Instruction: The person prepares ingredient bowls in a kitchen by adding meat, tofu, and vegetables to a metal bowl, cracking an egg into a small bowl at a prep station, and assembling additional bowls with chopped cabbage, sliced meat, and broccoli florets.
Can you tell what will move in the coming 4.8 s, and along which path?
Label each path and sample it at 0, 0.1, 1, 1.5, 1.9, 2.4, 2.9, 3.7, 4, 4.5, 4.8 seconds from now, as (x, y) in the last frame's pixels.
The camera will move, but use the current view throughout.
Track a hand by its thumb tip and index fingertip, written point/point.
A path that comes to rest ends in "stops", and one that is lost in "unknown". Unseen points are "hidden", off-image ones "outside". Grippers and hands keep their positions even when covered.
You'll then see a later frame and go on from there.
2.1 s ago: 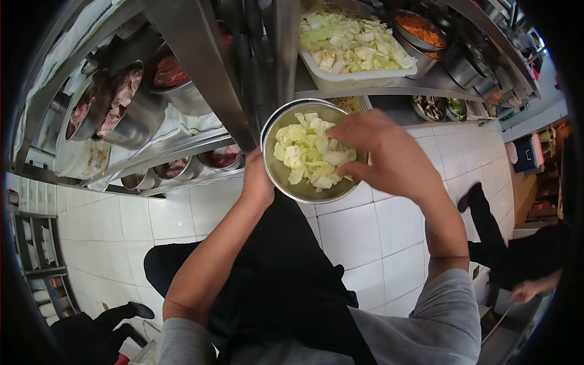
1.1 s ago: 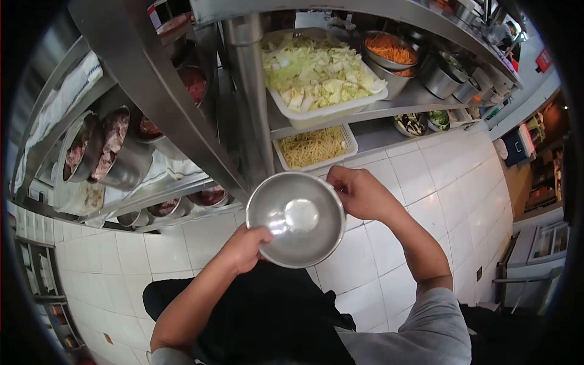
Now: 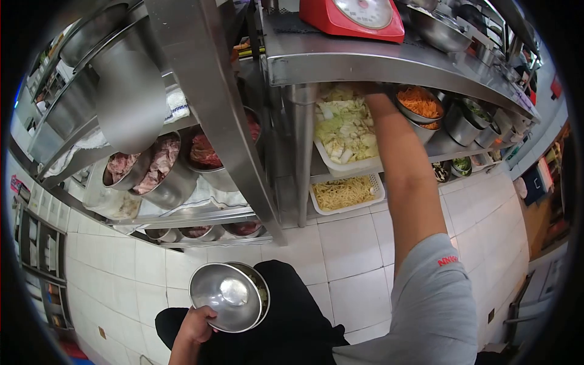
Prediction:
steel mixing bowl: (226, 297) (230, 292) (309, 234) (253, 280) (222, 279) (198, 277) (153, 271) (169, 267) (167, 263) (166, 264) (170, 269)
handful of chopped cabbage: hidden hidden (310, 242) (256, 283) (225, 283) (201, 282) (155, 274) (169, 269) (168, 266) (167, 272) (174, 272)
handful of pale white meat strips: hidden hidden hidden hidden hidden hidden hidden (181, 223) (149, 238) (150, 261) (164, 266)
left hand: (214, 311)/(218, 307) (216, 306)/(221, 302) (292, 252)/(296, 250) (233, 295)/(240, 293) (212, 302)/(216, 296) (191, 295)/(196, 292) (148, 284)/(154, 280) (159, 274)/(164, 267) (160, 273)/(163, 266) (161, 274)/(165, 271) (166, 282)/(170, 280)
right hand: (340, 71)/(344, 61) (361, 70)/(365, 59) (334, 203)/(325, 181) (327, 88)/(338, 85) (384, 81)/(387, 74) (185, 269)/(181, 258) (156, 220)/(155, 212) (178, 215)/(182, 209) (145, 236)/(148, 232) (157, 266)/(153, 262) (195, 212)/(197, 200)

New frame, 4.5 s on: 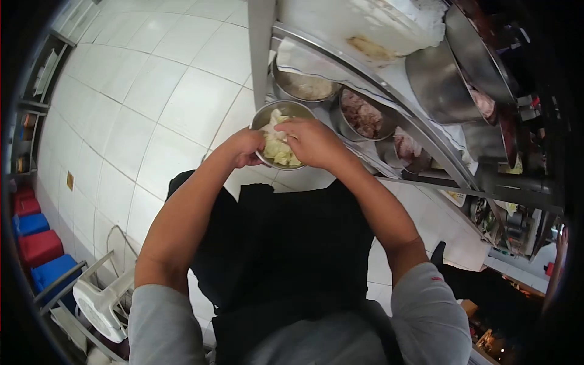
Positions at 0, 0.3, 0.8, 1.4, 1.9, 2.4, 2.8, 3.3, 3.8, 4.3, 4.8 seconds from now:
steel mixing bowl: hidden hidden hidden hidden hidden hidden (292, 117) (271, 141) (268, 148) (273, 150) (277, 143)
steel mixing bowl: (283, 134) (289, 145) (298, 147) (296, 145) (296, 143) (291, 141) (281, 148) (226, 147) (241, 148) (256, 148) (259, 145)
handful of chopped cabbage: (278, 146) (295, 153) (302, 154) (300, 151) (300, 148) (291, 153) (283, 163) hidden hidden hidden hidden
handful of pale white meat strips: (276, 123) (279, 136) (287, 138) (286, 135) (287, 133) (280, 127) (268, 130) hidden hidden hidden hidden
handful of pink sliced meat: hidden hidden hidden (359, 106) (353, 121) (297, 142) (290, 150) hidden hidden hidden hidden
handful of pale white meat strips: hidden hidden hidden hidden hidden hidden hidden hidden hidden (313, 85) (300, 103)
left hand: (265, 145)/(269, 142) (271, 162)/(275, 159) (279, 163)/(281, 151) (279, 160)/(279, 145) (279, 153)/(279, 135) (271, 154)/(273, 150) (250, 157)/(262, 151) (225, 152)/(235, 144) (237, 151)/(250, 140) (239, 150)/(252, 141) (247, 144)/(253, 141)
right hand: (291, 138)/(281, 126) (364, 97)/(368, 85) (349, 103)/(358, 88) (360, 103)/(365, 88) (357, 127)/(349, 111) (329, 120)/(326, 108) (311, 125)/(312, 116) (311, 123)/(313, 118) (308, 63)/(316, 49) (319, 70)/(320, 57) (312, 110)/(310, 103)

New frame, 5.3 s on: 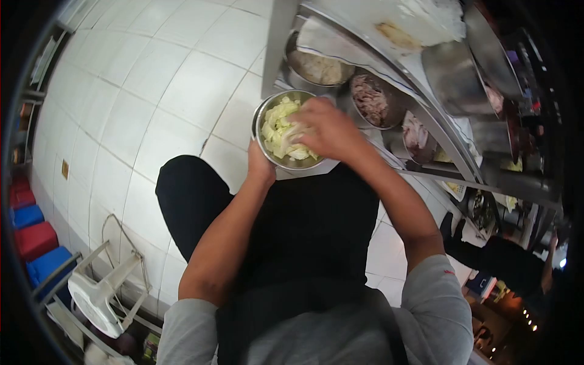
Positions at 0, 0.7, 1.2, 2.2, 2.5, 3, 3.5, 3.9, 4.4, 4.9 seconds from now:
steel mixing bowl: (294, 130) (304, 133) (306, 135) (305, 129) (304, 129) (304, 125) (308, 125) (302, 120) (332, 129) (431, 191)
steel mixing bowl: (276, 127) (290, 132) (290, 133) (289, 127) (287, 126) (289, 124) (290, 122) hidden hidden hidden
handful of pale white meat strips: (294, 134) (317, 127) (318, 130) (315, 124) (309, 125) hidden hidden hidden hidden (483, 157)
handful of pink sliced meat: hidden hidden (366, 89) (383, 106) (330, 135) (310, 136) (306, 141) (300, 145) (325, 167) (404, 318)
left hand: (263, 128)/(272, 121) (273, 132)/(283, 124) (276, 133)/(285, 125) (275, 126)/(280, 120) (272, 125)/(278, 119) (273, 124)/(284, 115) (273, 119)/(283, 111) (274, 113)/(286, 104) (287, 103)/(311, 96) (98, 14)/(322, 7)
right hand: (307, 133)/(298, 117) (366, 91)/(371, 76) (361, 90)/(364, 77) (385, 104)/(378, 95) (338, 147)/(328, 136) (334, 137)/(317, 117) (320, 141)/(301, 128) (319, 140)/(313, 132) (449, 138)/(412, 25) unknown

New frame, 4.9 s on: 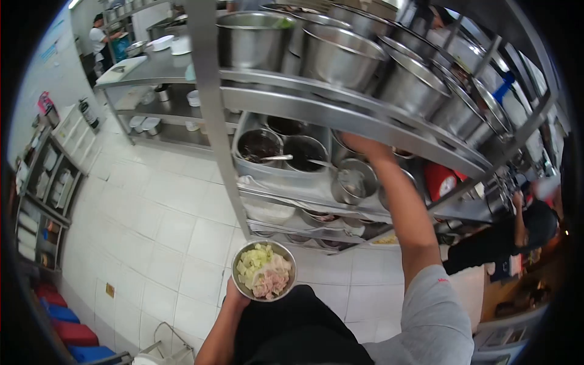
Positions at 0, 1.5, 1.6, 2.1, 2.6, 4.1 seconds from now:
steel mixing bowl: (264, 271) (262, 223) (262, 215) (263, 212) (275, 213) (239, 190)
steel mixing bowl: hidden (256, 216) (253, 208) (257, 203) (266, 204) (206, 182)
handful of pale white meat strips: (273, 266) (273, 217) (273, 210) (276, 215) hidden (251, 191)
handful of pink sliced meat: (269, 283) (269, 239) (266, 231) (260, 228) (273, 230) (231, 211)
handful of white fish ball slices: hidden hidden (414, 172) (298, 179) (265, 187) (218, 191)
left hand: (241, 266)/(253, 260) (235, 219)/(246, 215) (235, 209)/(247, 206) (239, 193)/(252, 197) (253, 191)/(268, 195) (187, 173)/(199, 175)
right hand: (338, 124)/(342, 117) (416, 142)/(410, 138) (422, 155)/(416, 150) (283, 180)/(284, 182) (259, 187)/(264, 189) (269, 191)/(278, 198)

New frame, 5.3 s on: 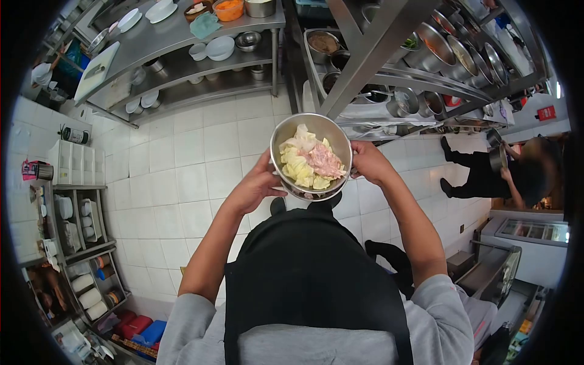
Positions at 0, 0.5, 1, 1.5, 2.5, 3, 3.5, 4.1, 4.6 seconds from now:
steel mixing bowl: (314, 173) (309, 175) (304, 177) (305, 167) (287, 156) (285, 149) (270, 144) (277, 146) (276, 151)
steel mixing bowl: (310, 153) (310, 168) (307, 160) (293, 151) (269, 154) (268, 144) (256, 138) (267, 143) (265, 147)
handful of chopped cabbage: (304, 167) (305, 183) (300, 172) (292, 166) (274, 165) (273, 156) (260, 149) (269, 155) (266, 157)
handful of pale white meat strips: (302, 139) (302, 154) (299, 148) (283, 140) (255, 150) (255, 140) (244, 131) (255, 135) (254, 137)
handful of pink sliced meat: (324, 161) (323, 173) (319, 164) (306, 151) (277, 146) (280, 137) (269, 133) (280, 139) (278, 143)
left hand: (278, 174)/(280, 149) (295, 190)/(299, 179) (290, 176)/(294, 162) (288, 167)/(293, 158) (274, 169)/(274, 162) (266, 157)/(270, 151) (250, 152)/(255, 146) (257, 154)/(263, 148) (254, 156)/(259, 151)
right hand: (342, 159)/(345, 160) (347, 167)/(351, 168) (336, 157)/(331, 156) (459, 113)/(464, 101) outside outside outside outside outside

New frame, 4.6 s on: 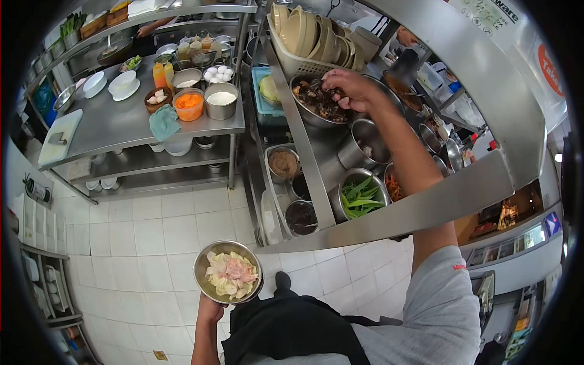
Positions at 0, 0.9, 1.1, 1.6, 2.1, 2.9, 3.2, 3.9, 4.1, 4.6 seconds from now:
steel mixing bowl: (237, 276) (236, 279) (237, 280) hidden hidden (412, 279) (428, 270) (450, 268) (456, 264) hidden
steel mixing bowl: (227, 273) (227, 276) (228, 277) (237, 277) (324, 275) (415, 275) (431, 267) (452, 266) (459, 262) (465, 251)
handful of chopped cabbage: (229, 282) (228, 285) (230, 286) (238, 287) (320, 286) (410, 281) (426, 272) (449, 268) (456, 263) (463, 252)
handful of pale white meat strips: (216, 265) (216, 268) (218, 267) (228, 269) (319, 267) (412, 261) (432, 258) (455, 261) (461, 258) (467, 249)
handful of pink sliced meat: (238, 269) (238, 272) (240, 273) (249, 276) (335, 278) (418, 282) (432, 274) (452, 272) (459, 267) (465, 256)
handful of sliced brown mushrooms: (335, 94) (307, 93) (316, 91) (366, 108) (410, 275) (428, 268) (440, 258) (451, 257) (458, 254) (464, 244)
left hand: (219, 282)/(222, 275) (219, 286)/(222, 278) (220, 287)/(222, 279) (227, 288)/(231, 280) (313, 282)/(316, 277) (408, 273)/(409, 274) (425, 262)/(426, 261) (450, 262)/(448, 266) (457, 258)/(455, 261) (460, 246)/(459, 248)
right hand: (325, 85)/(325, 81) (313, 98)/(310, 94) (313, 96)/(312, 96) (353, 96)/(351, 90) (416, 268)/(414, 265) (432, 268)/(428, 263) (445, 261)/(445, 260) (478, 269)/(477, 270) (474, 268)/(474, 270) (473, 260)/(472, 262)

